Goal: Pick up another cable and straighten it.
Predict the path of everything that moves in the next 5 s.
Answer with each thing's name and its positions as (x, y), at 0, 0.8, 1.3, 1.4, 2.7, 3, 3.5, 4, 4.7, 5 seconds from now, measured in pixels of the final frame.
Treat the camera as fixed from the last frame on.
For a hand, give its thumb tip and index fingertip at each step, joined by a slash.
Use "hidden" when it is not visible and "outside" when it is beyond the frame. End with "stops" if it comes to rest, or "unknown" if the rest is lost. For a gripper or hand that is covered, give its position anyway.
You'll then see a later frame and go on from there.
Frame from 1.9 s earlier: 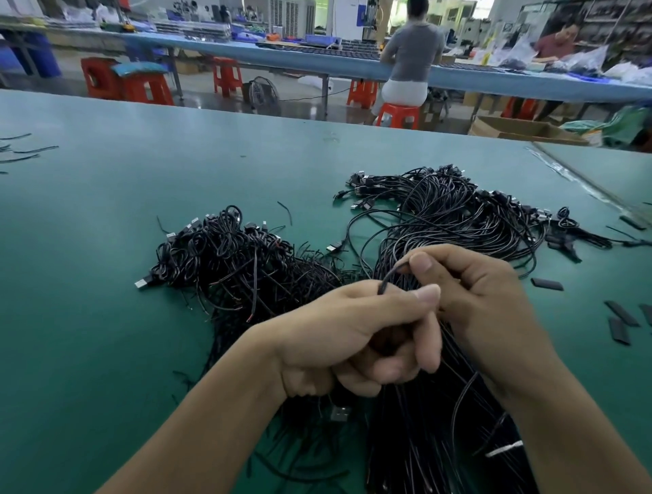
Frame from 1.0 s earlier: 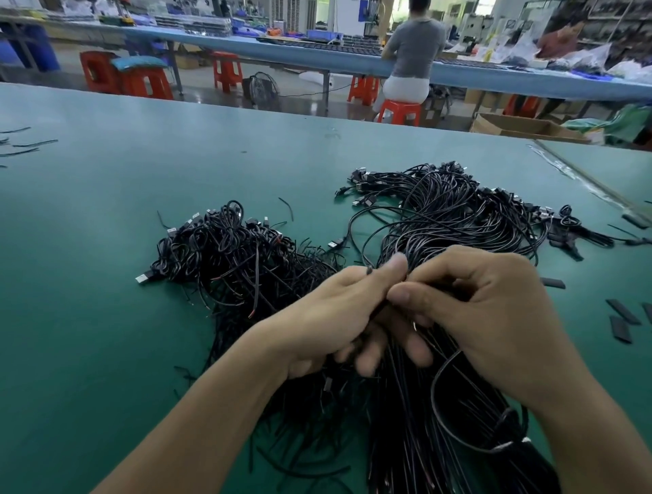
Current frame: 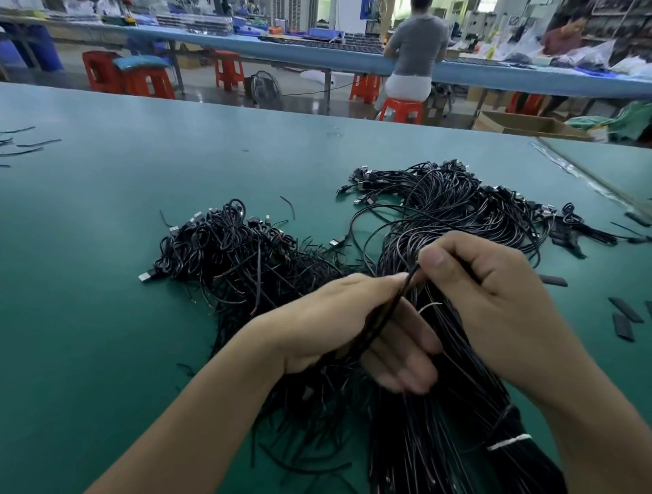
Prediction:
black USB cable: (381, 318) (380, 322) (369, 322) (368, 318) (329, 225) (350, 245) (370, 255) (344, 230) (344, 221) (338, 217)
left hand: (409, 268)/(435, 348) (404, 259)/(419, 335) (416, 277)/(376, 334) (418, 269)/(381, 328) (356, 227)/(341, 277) (360, 207)/(329, 275) (367, 225)/(345, 277) (329, 197)/(320, 257) (330, 201)/(322, 249) (323, 198)/(334, 259)
right hand: (418, 251)/(415, 276) (387, 307)/(397, 309) (405, 307)/(417, 298) (400, 296)/(415, 293) (383, 279)/(386, 274) (352, 337)/(335, 308) (349, 340)/(348, 337) (351, 312)/(353, 314) (341, 328)/(345, 331) (364, 321)/(353, 306)

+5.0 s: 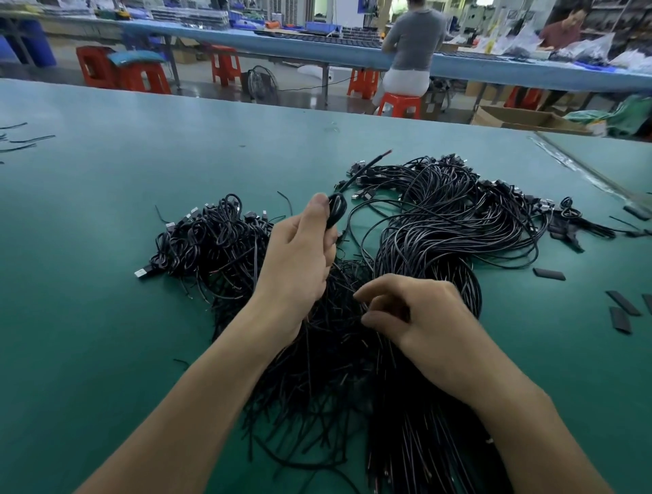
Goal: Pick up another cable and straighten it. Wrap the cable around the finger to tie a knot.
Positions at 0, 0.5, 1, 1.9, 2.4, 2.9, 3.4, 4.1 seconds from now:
black USB cable: (335, 211) (392, 248) (384, 247) (370, 246) (380, 294) (387, 317) (372, 278) (407, 243)
black twist tie: (363, 307) (341, 226) (338, 227) (332, 229) hidden hidden hidden (401, 259)
left hand: (320, 192)/(330, 253) (383, 223)/(377, 248) (364, 239)/(357, 296) (359, 220)/(385, 277) (393, 291)/(384, 319) (403, 342)/(382, 332) (386, 294)/(381, 298) (388, 248)/(417, 234)
right hand: (362, 315)/(351, 300) (379, 258)/(372, 262) (374, 271)/(382, 274) (378, 269)/(374, 280) (393, 268)/(392, 275) (384, 300)/(381, 297) (384, 272)/(384, 278) (408, 244)/(400, 269)

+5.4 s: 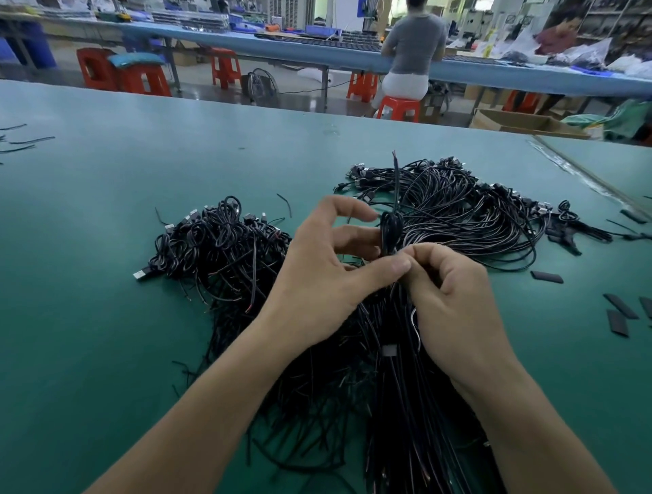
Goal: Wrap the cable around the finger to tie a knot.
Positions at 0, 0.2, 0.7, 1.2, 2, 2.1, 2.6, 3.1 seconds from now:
black USB cable: (391, 244) (385, 253) (406, 239) (382, 254) (409, 256) (408, 254) (389, 242) (363, 266)
black twist tie: hidden hidden hidden (386, 253) hidden hidden hidden (373, 260)
left hand: (406, 260)/(382, 222) (400, 270)/(386, 201) (402, 276)/(418, 276) (353, 236)/(400, 246) (424, 313)/(429, 276) (443, 315)/(429, 278) (390, 291)/(397, 289) (360, 234)/(392, 240)
right hand: (394, 253)/(385, 269) (397, 252)/(388, 271) (411, 248)/(405, 266) (390, 253)/(386, 270) (420, 247)/(411, 267) (419, 247)/(412, 267) (395, 246)/(391, 255) (380, 261)/(381, 262)

